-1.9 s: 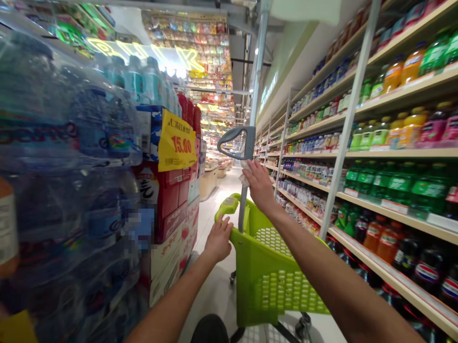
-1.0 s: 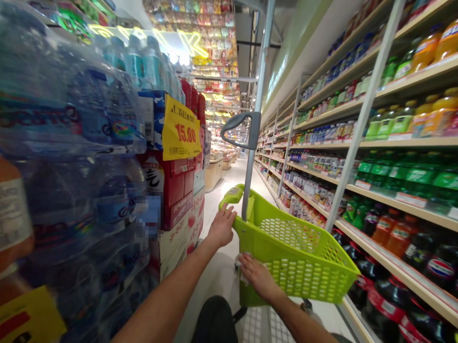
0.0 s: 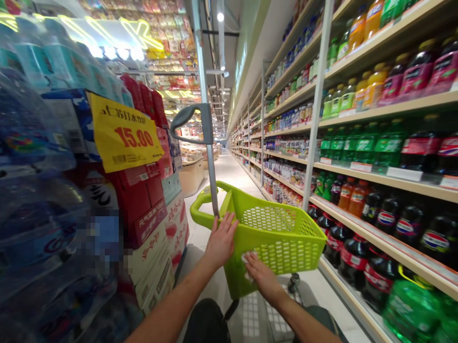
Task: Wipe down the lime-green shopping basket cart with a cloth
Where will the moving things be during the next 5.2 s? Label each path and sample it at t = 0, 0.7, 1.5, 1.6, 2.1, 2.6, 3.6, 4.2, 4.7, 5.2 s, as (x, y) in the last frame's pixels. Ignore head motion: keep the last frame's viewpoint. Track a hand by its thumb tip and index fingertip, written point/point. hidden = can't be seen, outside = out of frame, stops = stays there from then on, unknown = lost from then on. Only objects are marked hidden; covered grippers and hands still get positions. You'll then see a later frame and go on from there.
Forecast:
small white cloth: (247, 264) (277, 238) (301, 242) (301, 246) (319, 254) (295, 259) (261, 249) (230, 228) (218, 232) (223, 224)
left hand: (228, 239)/(237, 221) (252, 245)/(257, 227) (266, 249)/(269, 231) (266, 249)/(268, 231) (263, 248)/(266, 230) (256, 247)/(260, 228) (238, 246)/(244, 229) (212, 257)/(220, 237) (202, 251)/(207, 229) (202, 229)/(206, 209)
right hand: (250, 262)/(240, 257) (283, 248)/(272, 238) (311, 256)/(298, 243) (310, 257)/(298, 246) (328, 264)/(314, 246) (303, 265)/(289, 249) (267, 254)/(256, 245) (237, 239)/(227, 230) (220, 241)/(211, 236) (233, 224)/(223, 213)

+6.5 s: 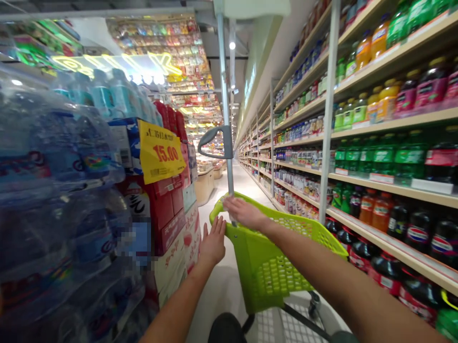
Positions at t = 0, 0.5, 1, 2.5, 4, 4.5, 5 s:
small white cloth: (227, 202) (232, 209) (238, 236) (276, 242) (350, 259) (331, 251) (340, 260)
left hand: (221, 245)/(225, 221) (219, 245)/(224, 221) (219, 244)/(224, 221) (255, 250)/(258, 233) (270, 260)/(271, 240) stops
right hand: (234, 211)/(224, 205) (237, 217)/(227, 210) (237, 246)/(228, 237) (283, 248)/(272, 237) (351, 260)/(341, 253) (333, 255)/(323, 243) (344, 269)/(330, 255)

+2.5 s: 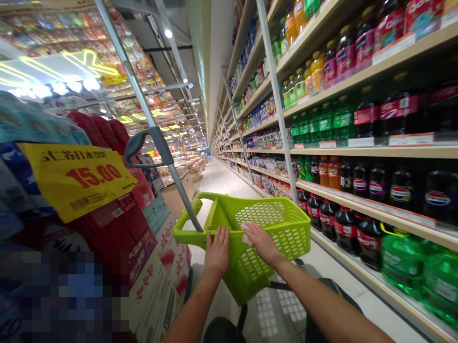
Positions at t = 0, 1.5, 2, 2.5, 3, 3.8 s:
small white cloth: (247, 233) (312, 225) (297, 224) (305, 228) (279, 240) (245, 242)
left hand: (226, 250)/(228, 230) (243, 254)/(242, 233) (243, 255)/(243, 233) (243, 257)/(242, 234) (243, 258)/(242, 235) (234, 256)/(234, 234)
right hand: (254, 237)/(243, 229) (313, 225)/(305, 222) (298, 227)/(289, 218) (308, 236)/(297, 226) (291, 247)/(276, 237) (252, 251)/(241, 244)

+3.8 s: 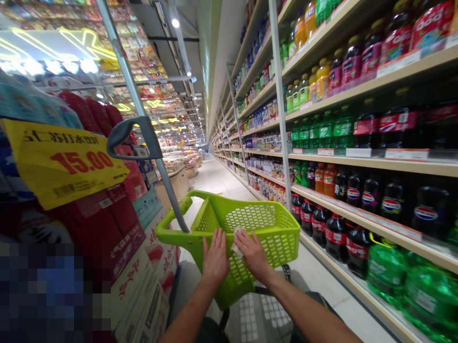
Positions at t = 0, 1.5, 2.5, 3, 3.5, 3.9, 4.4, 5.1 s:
small white cloth: (238, 242) (226, 241) (250, 239) (269, 236) (296, 232) (259, 237) (281, 232) (277, 248)
left hand: (226, 256)/(227, 233) (194, 253)/(198, 231) (214, 250)/(218, 233) (226, 253)/(227, 234) (237, 253)/(238, 235) (238, 253)/(238, 235) (237, 258)/(238, 236) (237, 257)/(236, 236)
right hand: (244, 252)/(234, 244) (231, 240)/(221, 232) (256, 238)/(246, 230) (272, 239)/(261, 230) (299, 233)/(290, 227) (269, 240)/(257, 231) (287, 240)/(275, 230) (284, 256)/(272, 243)

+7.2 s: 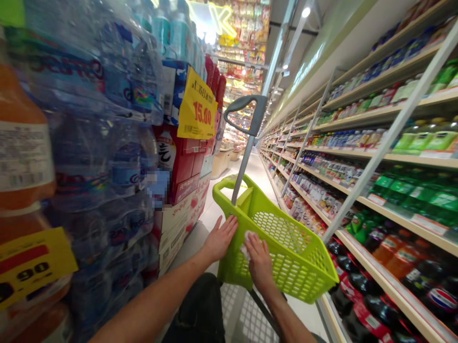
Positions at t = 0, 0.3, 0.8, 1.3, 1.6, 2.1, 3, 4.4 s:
lime-green shopping basket cart: (272, 243) (272, 243) (272, 243) (272, 243) (272, 243) (272, 243) (275, 245) (290, 246)
small white cloth: (246, 245) (239, 254) (229, 245) (226, 218) (236, 177) (250, 155) (246, 181) (264, 227)
left hand: (230, 240)/(239, 224) (220, 236)/(229, 219) (214, 231)/(223, 213) (216, 211)/(225, 194) (218, 213)/(225, 195) (221, 217)/(228, 198) (227, 219)/(234, 199) (252, 224)/(254, 215)
right hand: (256, 253)/(243, 240) (247, 251)/(234, 243) (234, 241)/(225, 237) (229, 224)/(222, 219) (236, 181)/(229, 175) (250, 171)/(242, 163) (250, 193)/(241, 187) (272, 235)/(263, 218)

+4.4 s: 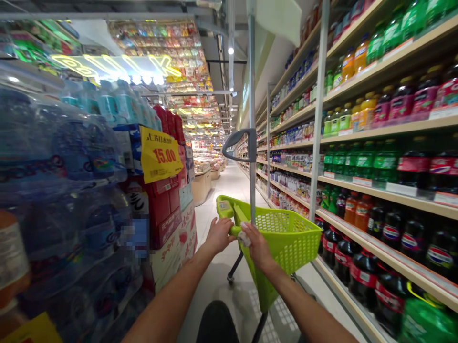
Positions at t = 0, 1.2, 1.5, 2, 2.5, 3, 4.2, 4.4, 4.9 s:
lime-green shopping basket cart: (272, 242) (250, 244) (251, 244) (256, 246) (254, 246) (255, 246) (257, 253) (256, 252) (254, 251)
small white cloth: (244, 235) (251, 232) (272, 228) (272, 228) (268, 231) (265, 230) (235, 225) (238, 228) (224, 226)
left hand: (235, 237)/(235, 228) (239, 243)/(238, 221) (250, 240)/(251, 223) (268, 234)/(270, 230) (262, 236)/(267, 230) (259, 235)/(264, 229) (229, 226)/(230, 227) (238, 228)/(240, 228) (224, 228)/(228, 225)
right hand: (252, 239)/(241, 228) (262, 237)/(251, 230) (274, 235)/(266, 225) (281, 223)/(282, 212) (284, 223)/(286, 211) (291, 224)/(291, 213) (294, 225)/(292, 218) (283, 227)/(282, 223) (279, 226)/(278, 224)

